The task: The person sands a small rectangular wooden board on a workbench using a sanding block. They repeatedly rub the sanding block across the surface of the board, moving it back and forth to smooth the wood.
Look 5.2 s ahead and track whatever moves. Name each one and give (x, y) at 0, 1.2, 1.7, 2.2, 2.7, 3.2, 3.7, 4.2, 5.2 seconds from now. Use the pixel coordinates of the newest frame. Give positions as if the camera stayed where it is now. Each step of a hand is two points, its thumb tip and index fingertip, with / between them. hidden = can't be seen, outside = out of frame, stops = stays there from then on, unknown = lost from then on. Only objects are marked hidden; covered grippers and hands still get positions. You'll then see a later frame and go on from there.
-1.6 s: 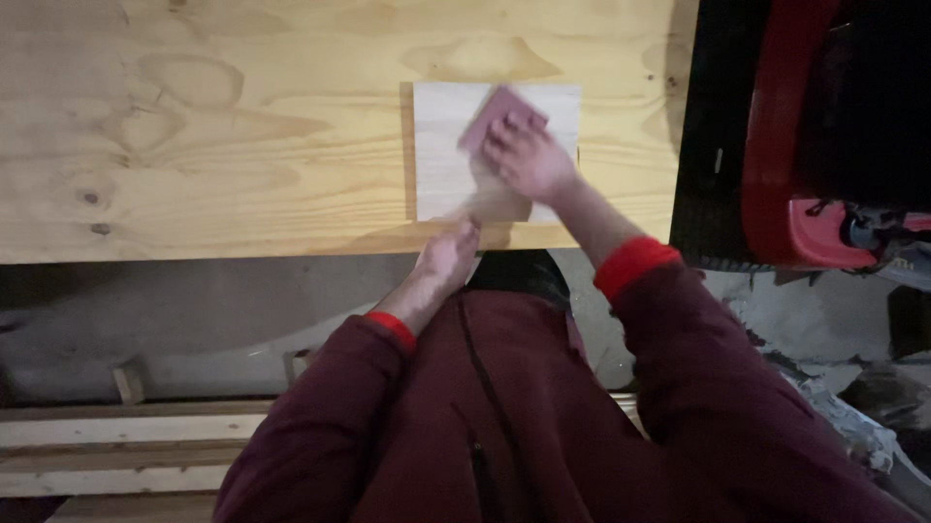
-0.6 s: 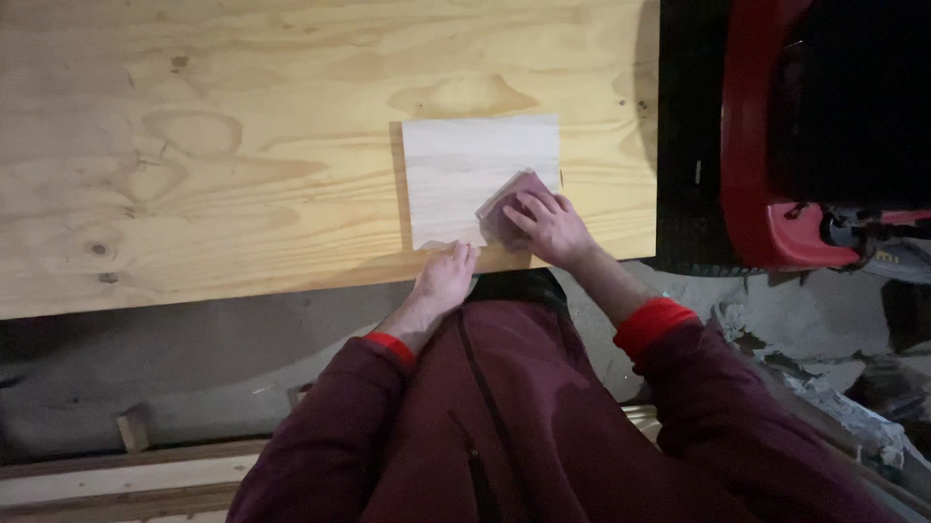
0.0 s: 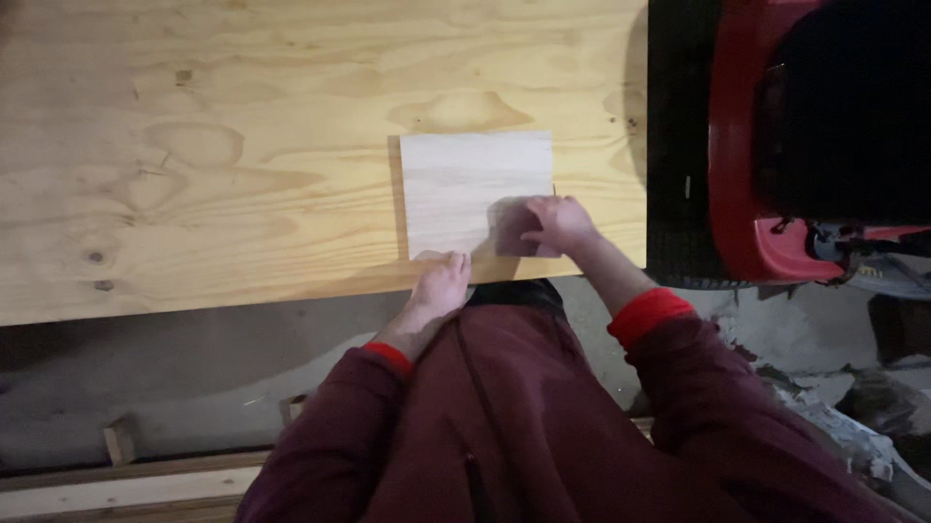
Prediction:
maroon sanding block: (527, 228) (532, 213) (531, 178) (527, 190) (532, 168) (532, 237) (523, 169) (530, 202) (492, 244)
left hand: (464, 274)/(467, 255) (461, 268)/(465, 256) (464, 269)/(459, 267) (456, 271)/(462, 257) (458, 271)/(460, 264) (462, 270)/(465, 260) (461, 271)/(459, 267) (457, 271)/(462, 261) (446, 289)/(463, 256)
right hand: (519, 240)/(524, 206) (531, 215)/(536, 211) (530, 180)/(544, 186) (533, 197)/(538, 171) (531, 191)/(535, 179) (537, 251)/(538, 238) (528, 181)/(528, 172) (536, 210)/(535, 200) (503, 253)/(502, 243)

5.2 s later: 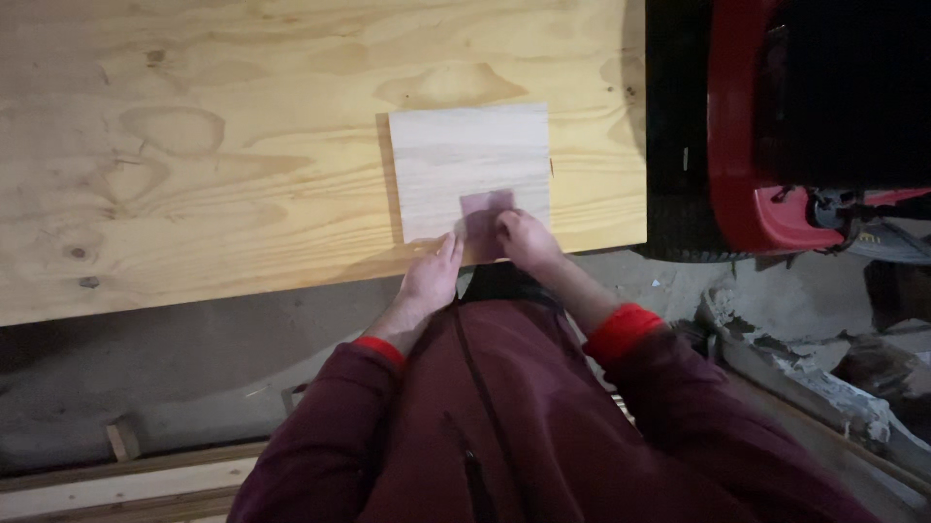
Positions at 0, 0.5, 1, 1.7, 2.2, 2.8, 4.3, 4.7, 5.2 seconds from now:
maroon sanding block: (489, 225) (549, 211) (518, 98) (396, 217) (397, 114) (393, 142) (535, 178) (505, 100) (385, 180)
left hand: (443, 274)/(460, 239) (446, 263)/(461, 236) (453, 281)/(457, 240) (460, 268)/(460, 232) (458, 269)/(459, 232) (459, 271)/(460, 233) (452, 253)/(460, 233) (452, 272)/(457, 238) (455, 274)/(457, 237)
right hand: (500, 235)/(498, 224) (556, 219)/(555, 205) (526, 106)/(520, 95) (423, 210)/(409, 216) (417, 118)/(402, 114) (413, 151)/(406, 147) (550, 184)/(545, 175) (518, 100)/(510, 92) (399, 176)/(389, 178)

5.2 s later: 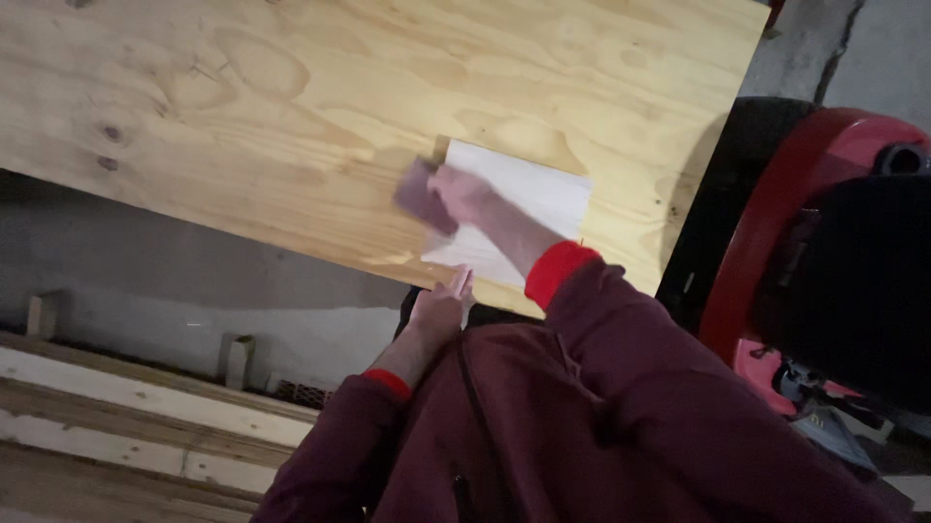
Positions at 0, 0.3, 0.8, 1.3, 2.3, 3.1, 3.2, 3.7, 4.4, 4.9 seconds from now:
maroon sanding block: (431, 196) (425, 220) (441, 228) (499, 158) (575, 182) (565, 226) (576, 197) (559, 266) stops
left hand: (454, 306)/(470, 273) (457, 307)/(471, 273) (461, 307)/(472, 275) (455, 304)/(470, 275) (456, 301)/(473, 271) (454, 293)/(476, 273) (452, 293)/(474, 273) (457, 289)/(474, 271) (453, 293)/(475, 271) (439, 264)/(455, 227)
right hand: (445, 199)/(434, 196) (439, 222)/(428, 220) (452, 232)/(450, 230) (511, 165)/(510, 156) (580, 194)/(582, 185) (574, 237)/(574, 230) (583, 210)/(583, 202) (563, 278)/(562, 269) stops

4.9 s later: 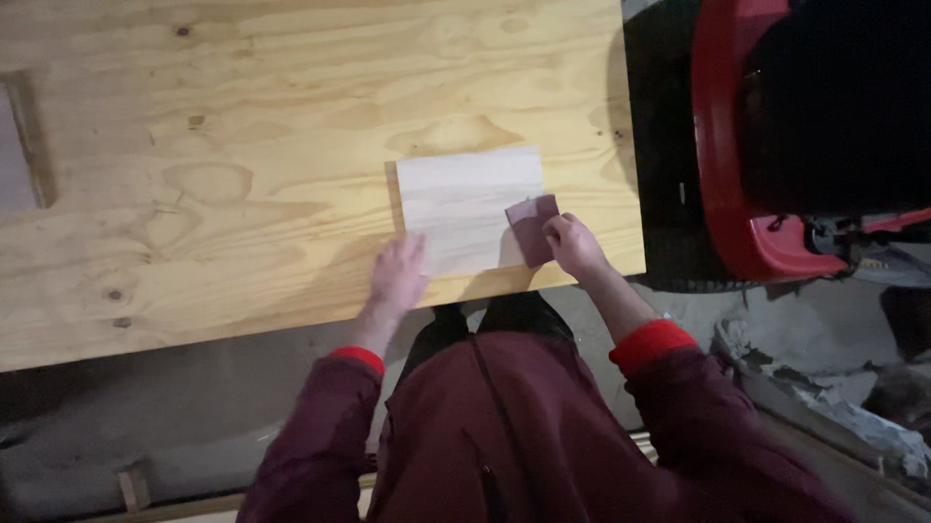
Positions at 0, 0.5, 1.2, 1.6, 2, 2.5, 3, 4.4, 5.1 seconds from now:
maroon sanding block: (534, 231) (449, 265) (511, 233) (506, 215) (500, 152) (518, 206) (530, 235) (521, 171) (522, 233)
left hand: (427, 279)/(426, 240) (412, 279)/(408, 215) (411, 279)/(407, 217) (407, 281)/(406, 218) (406, 280)/(407, 218) (405, 272)/(409, 204) (409, 278)/(409, 204) (398, 227)/(405, 200) (407, 278)/(407, 205)
right hand: (546, 238)/(545, 230) (469, 268)/(455, 258) (505, 268)/(502, 234) (494, 249)/(489, 215) (480, 189)/(481, 151) (500, 241)/(503, 204) (509, 260)/(516, 225) (507, 199)/(503, 166) (499, 256)/(505, 225)

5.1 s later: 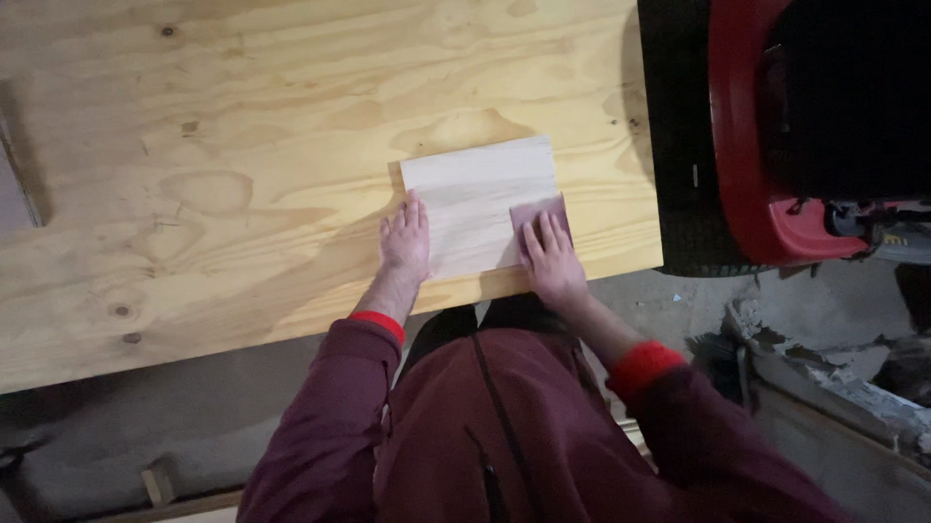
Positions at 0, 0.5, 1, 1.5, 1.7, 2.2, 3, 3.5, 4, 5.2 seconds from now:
maroon sanding block: (541, 230) (538, 159) (553, 250) (535, 142) (480, 146) (463, 154) (558, 258) (490, 273) (554, 236) (512, 158)
left hand: (423, 278)/(421, 204) (422, 268)/(418, 203) (426, 277)/(421, 207) (421, 247)/(420, 207) (420, 229)/(423, 207) (422, 231)/(422, 207) (424, 234)/(429, 206) (427, 271)/(425, 207) (430, 282)/(426, 210) (421, 239)/(421, 217)
right hand: (518, 254)/(523, 221) (515, 188)/(523, 152) (534, 278)/(535, 243) (515, 170)/(517, 135) (463, 176)/(457, 147) (457, 186)/(447, 157) (543, 289)/(532, 261) (491, 298)/(469, 285) (531, 265)/(537, 231) (501, 190)/(489, 159)

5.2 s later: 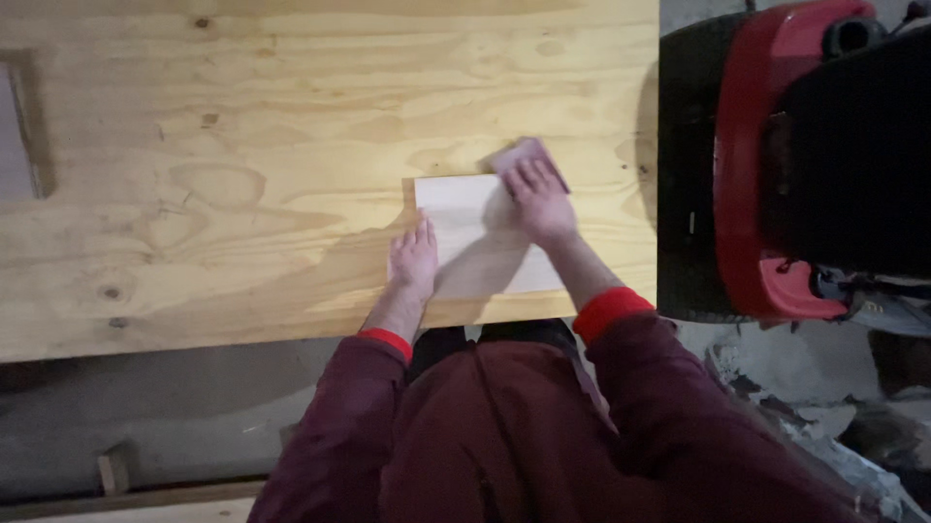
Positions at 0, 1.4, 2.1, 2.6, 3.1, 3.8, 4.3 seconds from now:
maroon sanding block: (529, 173) (569, 282) (528, 170) (462, 181) (565, 236) (474, 297) (556, 293)
left hand: (428, 241)/(431, 219) (430, 275)/(436, 214) (421, 247)/(428, 223) (421, 249)/(426, 228) (422, 248)/(429, 221) (424, 294)/(432, 220) (429, 295)/(433, 221)
right hand: (515, 202)/(507, 171) (545, 311)/(552, 278) (502, 201)/(505, 170) (448, 212)/(447, 183) (545, 262)/(557, 227) (468, 335)/(460, 303) (540, 325)/(542, 295)

